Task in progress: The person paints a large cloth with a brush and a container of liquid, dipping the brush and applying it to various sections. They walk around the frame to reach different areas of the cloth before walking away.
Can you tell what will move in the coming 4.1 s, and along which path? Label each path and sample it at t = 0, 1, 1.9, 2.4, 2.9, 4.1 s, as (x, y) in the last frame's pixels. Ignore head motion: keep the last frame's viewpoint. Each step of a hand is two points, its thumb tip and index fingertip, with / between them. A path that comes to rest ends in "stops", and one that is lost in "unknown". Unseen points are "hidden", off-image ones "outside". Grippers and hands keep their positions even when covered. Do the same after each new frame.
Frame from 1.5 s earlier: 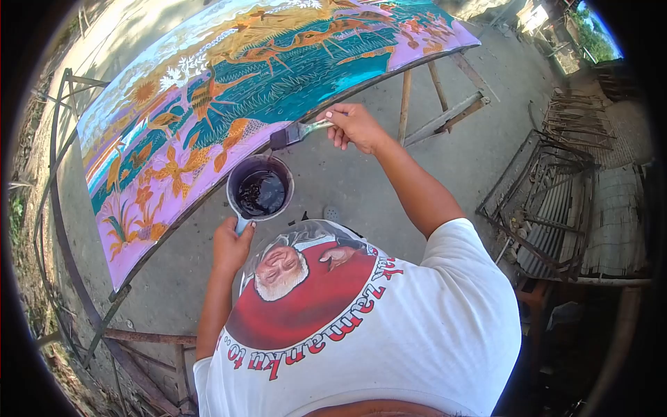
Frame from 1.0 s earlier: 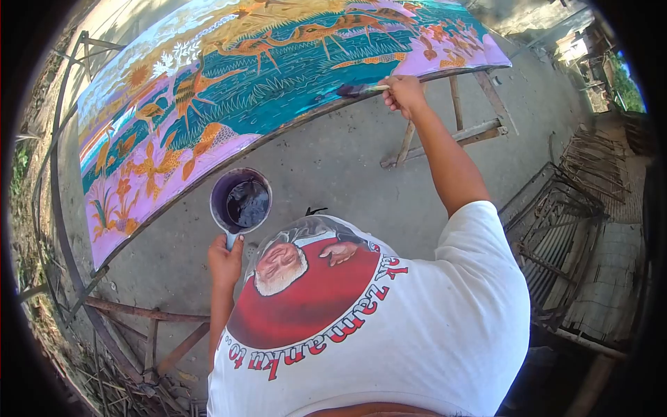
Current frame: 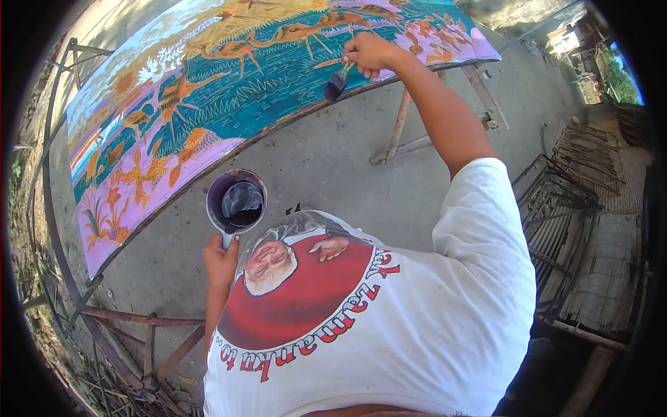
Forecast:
purple-stained plastic dipper with handle: (237, 202) (221, 213) (234, 213) (222, 241) (195, 302) (182, 358)
wide flat paintbrush: (341, 78) (386, 64) (337, 99) (348, 79) (187, 289) (99, 251)
left hand: (235, 234)/(227, 248) (222, 244)/(218, 257) (233, 245)/(229, 256) (230, 272)/(227, 282) (212, 326)/(212, 333) (200, 368)/(209, 375)
right hand: (347, 55)/(349, 61) (396, 59)/(392, 63) (365, 90)/(357, 94) (384, 85)/(373, 83) (190, 255)/(190, 264) (96, 230)/(99, 238)

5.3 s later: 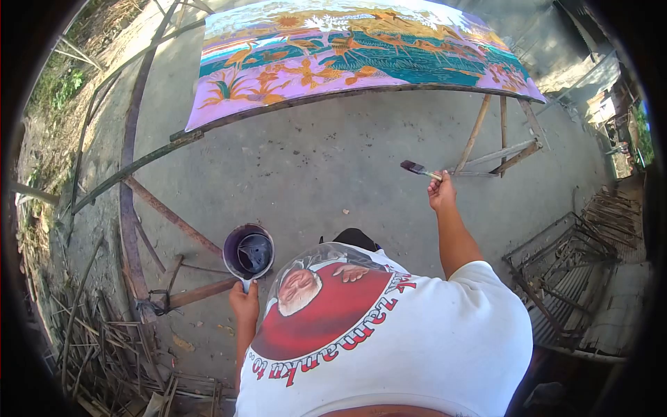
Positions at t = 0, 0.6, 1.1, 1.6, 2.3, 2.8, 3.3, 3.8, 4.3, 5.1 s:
purple-stained plastic dipper with handle: (249, 252) (298, 301) (276, 345) (249, 398) (183, 402) (138, 381) (98, 330) (69, 277) (60, 235) (65, 147)
wide flat paintbrush: (421, 170) (391, 214) (411, 248) (310, 280) (238, 314) (226, 320) (183, 309) (150, 298) (126, 287) hidden
left hand: (252, 279)/(250, 289) (310, 323)/(313, 332) (293, 362)/(298, 372) (265, 410)/(268, 416) (197, 412)/(203, 416) (150, 393)/(154, 398) (105, 346)/(107, 352) (72, 292)/(72, 297) (59, 246)/(59, 250) (61, 155)/(59, 159)
right hand: (445, 168)/(435, 168) (401, 200)/(398, 205) (411, 232)/(411, 235) (310, 279)/(310, 274) (219, 312)/(228, 310) (211, 314)/(218, 314) (194, 360)/(199, 360) (152, 321)/(157, 322) (123, 283)/(127, 286) (93, 240)/(96, 243)

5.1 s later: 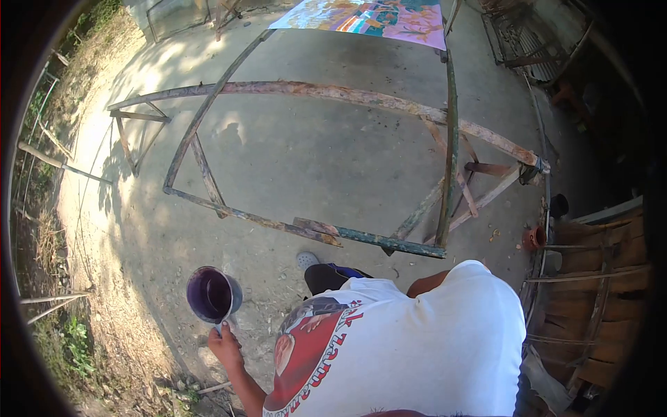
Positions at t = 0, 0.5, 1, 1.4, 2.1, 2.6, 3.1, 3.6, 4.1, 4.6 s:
purple-stained plastic dipper with handle: (214, 295) (154, 243) (128, 223) (114, 209) (84, 198) (78, 186) (79, 152) (87, 129) (94, 108) (109, 87)
wide flat paintbrush: hidden hidden hidden hidden hidden hidden hidden (95, 117) (97, 98) (109, 78)
left hand: (221, 316)/(224, 328) (159, 263)/(160, 272) (127, 240)/(126, 248) (112, 226)/(111, 234) (84, 206)/(84, 211) (76, 193)/(75, 197) (77, 158)/(75, 161) (84, 135)/(82, 138) (90, 114)/(89, 116) (105, 91)/(103, 93)
right hand: (420, 300)/(424, 299) (351, 295)/(355, 297) (258, 282)/(262, 284) (217, 251)/(220, 254) (126, 151)/(130, 149) (133, 152)/(136, 152) (117, 137)/(120, 137) (95, 117)/(96, 117) (96, 98)/(98, 98) (109, 77)/(111, 77)

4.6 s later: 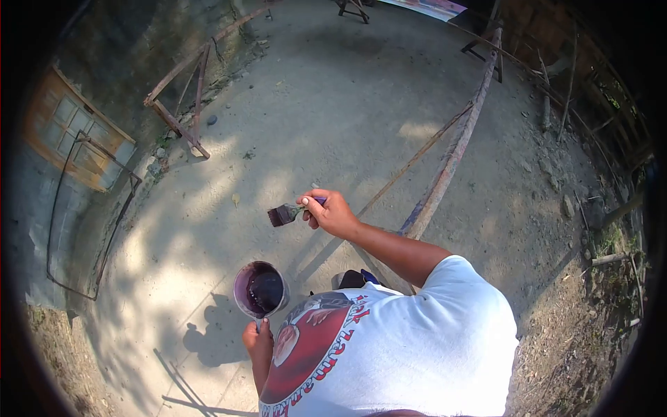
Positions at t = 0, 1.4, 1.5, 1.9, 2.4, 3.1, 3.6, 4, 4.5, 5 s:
purple-stained plastic dipper with handle: (261, 290) (292, 60) (295, 52) (315, 33) (348, 11) (375, 3) (382, 3) (377, 3) (381, 9) (385, 9)
wide flat paintbrush: (294, 211) (296, 56) (299, 49) (317, 28) (349, 10) outside (418, 3) (445, 19) (433, 14) (447, 18)
left hand: (263, 315)/(264, 327) (280, 68)/(273, 72) (285, 60)/(277, 64) (304, 37)/(297, 40) (338, 13)/(332, 15) (366, 4)/(362, 5) (373, 3)/(367, 3) (370, 3)/(365, 3) (373, 8)/(368, 8) (378, 8)/(372, 7)
right hand: (305, 194)/(302, 201) (298, 57)/(300, 57) (301, 49)/(302, 50) (319, 27)/(320, 29) (351, 9)/(352, 11) outside/(386, 1) (425, 4)/(423, 4) (450, 19)/(448, 20) (440, 14)/(437, 15) (453, 18)/(450, 19)

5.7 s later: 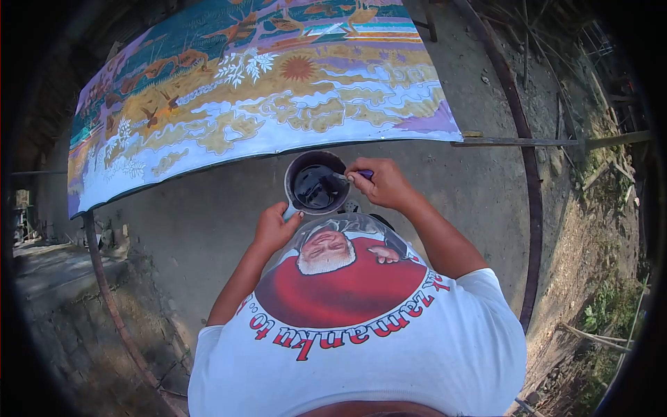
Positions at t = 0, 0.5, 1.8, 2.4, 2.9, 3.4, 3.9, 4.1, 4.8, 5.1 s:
purple-stained plastic dipper with handle: (317, 183) (316, 181) (318, 187) (325, 188) (327, 186) (332, 174) (321, 184) (314, 188) (311, 192) (308, 195)
wide flat paintbrush: (342, 179) (394, 124) (447, 103) (418, 99) (395, 127) (369, 153) (387, 86) (404, 83) (339, 73) (386, 78)
left hand: (300, 212)/(286, 218) (303, 210)/(290, 217) (310, 218)/(295, 230) (317, 218)/(304, 231) (319, 217)/(307, 227) (324, 208)/(310, 219) (314, 218)/(301, 231) (309, 222)/(297, 236) (308, 225)/(296, 240) (306, 227)/(296, 242)
right hand: (353, 172)/(349, 169) (425, 123)/(414, 123) (470, 102)/(460, 102) (437, 96)/(428, 98) (420, 114)/(410, 120) (398, 136)/(387, 142) (409, 79)/(400, 82) (421, 79)/(412, 80) (353, 65)/(346, 69) (400, 71)/(394, 75)

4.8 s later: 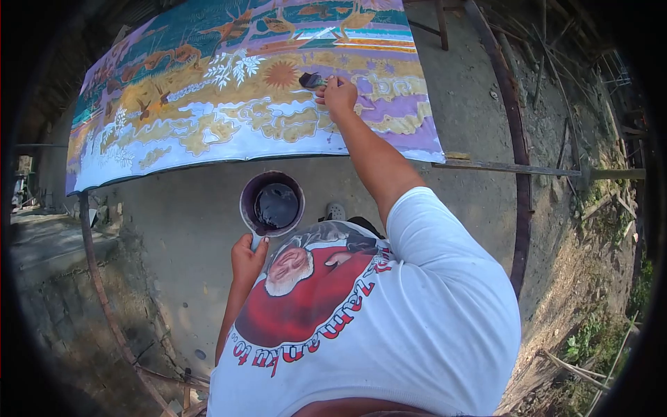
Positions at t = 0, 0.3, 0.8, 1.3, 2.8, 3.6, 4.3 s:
purple-stained plastic dipper with handle: (272, 204) (272, 205) (278, 203) (275, 203) (271, 202) (260, 209) (244, 205)
wide flat paintbrush: (318, 81) (366, 89) (418, 98) (425, 93) (377, 118) (305, 95) (293, 112)
left hand: (266, 236)/(253, 249) (266, 236)/(255, 250) (270, 234)/(256, 247) (268, 233)/(258, 246) (264, 234)/(254, 245) (254, 239)/(244, 252) (240, 237)/(231, 247)
right hand: (332, 74)/(326, 78) (382, 83)/(376, 86) (434, 98)/(427, 98) (444, 90)/(437, 92) (401, 115)/(392, 117) (323, 84)/(317, 89) (310, 92)/(306, 99)

